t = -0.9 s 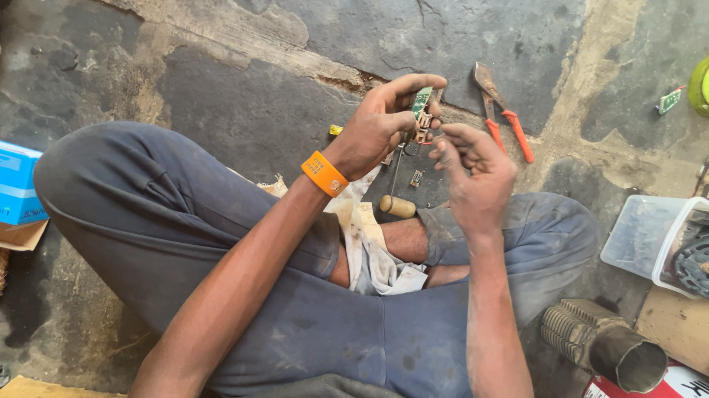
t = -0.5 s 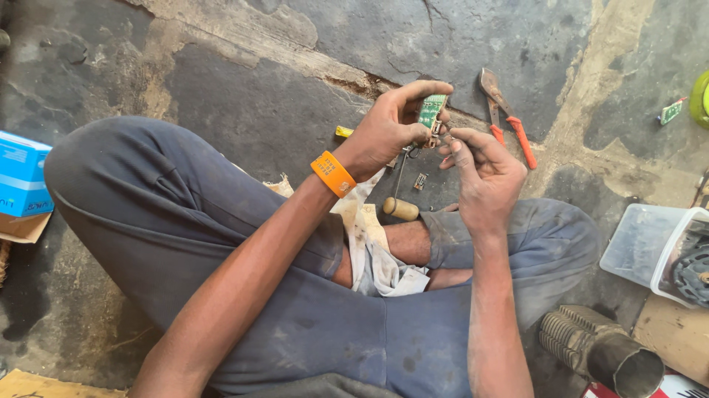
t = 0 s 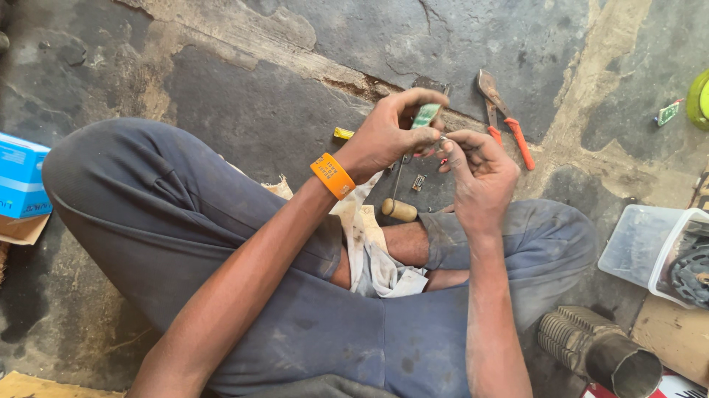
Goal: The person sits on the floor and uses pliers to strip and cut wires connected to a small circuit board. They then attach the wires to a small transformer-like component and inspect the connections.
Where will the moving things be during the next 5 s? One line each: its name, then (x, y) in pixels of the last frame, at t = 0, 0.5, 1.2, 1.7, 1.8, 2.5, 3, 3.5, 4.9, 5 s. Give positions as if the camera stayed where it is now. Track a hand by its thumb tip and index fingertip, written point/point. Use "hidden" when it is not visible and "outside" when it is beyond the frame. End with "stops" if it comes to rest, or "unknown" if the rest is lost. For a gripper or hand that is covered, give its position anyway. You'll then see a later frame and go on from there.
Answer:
small green circuit board with wires: (427, 119) (413, 131) (397, 101) (378, 77) (378, 77) (384, 88) (378, 85) (377, 83) (379, 90) (379, 91)
red-handled cutting pliers: (501, 117) (498, 112) (495, 118) (446, 126) (437, 132) (419, 149) (413, 150) (413, 151) stops
left hand: (436, 137)/(448, 109) (429, 124)/(433, 121) (406, 89)/(412, 83) (391, 73)/(393, 66) (389, 74)/(391, 67) (394, 87)/(397, 78) (389, 86)/(390, 79) (386, 86)/(390, 81) (386, 96)/(387, 88) (388, 95)/(387, 87)
right hand: (447, 144)/(448, 135) (478, 142)/(501, 122) (493, 146)/(489, 137) (463, 167)/(433, 133) (461, 170)/(430, 140) (444, 180)/(414, 153) (430, 180)/(409, 164) (427, 177)/(408, 161) (426, 186)/(414, 176) (429, 186)/(417, 182)

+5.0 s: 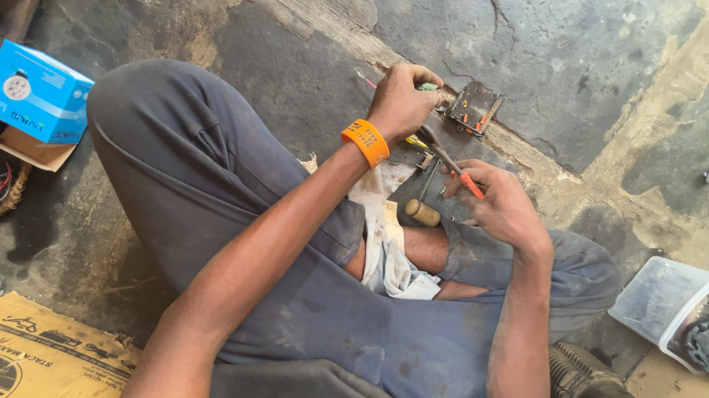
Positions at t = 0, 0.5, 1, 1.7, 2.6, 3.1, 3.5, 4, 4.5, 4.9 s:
small green circuit board with wires: (427, 90) (428, 89) (429, 93) (430, 106) (429, 104) (430, 104) (429, 103) (426, 101) (429, 102) (428, 97)
left hand: (435, 96)/(436, 87) (435, 98)/(437, 91) (437, 100)/(441, 99) (442, 88)/(448, 87) (445, 88)/(450, 83) (443, 92)/(449, 85) (442, 88)/(448, 85) (442, 86)/(448, 82) (442, 89)/(447, 85) (442, 84)/(449, 79)
right hand: (459, 196)/(447, 189) (468, 194)/(455, 184) (476, 197)/(465, 192) (478, 198)/(446, 178) (477, 192)/(449, 181) (473, 193)/(451, 184) (471, 186)/(457, 185) (462, 186)/(446, 179) stops

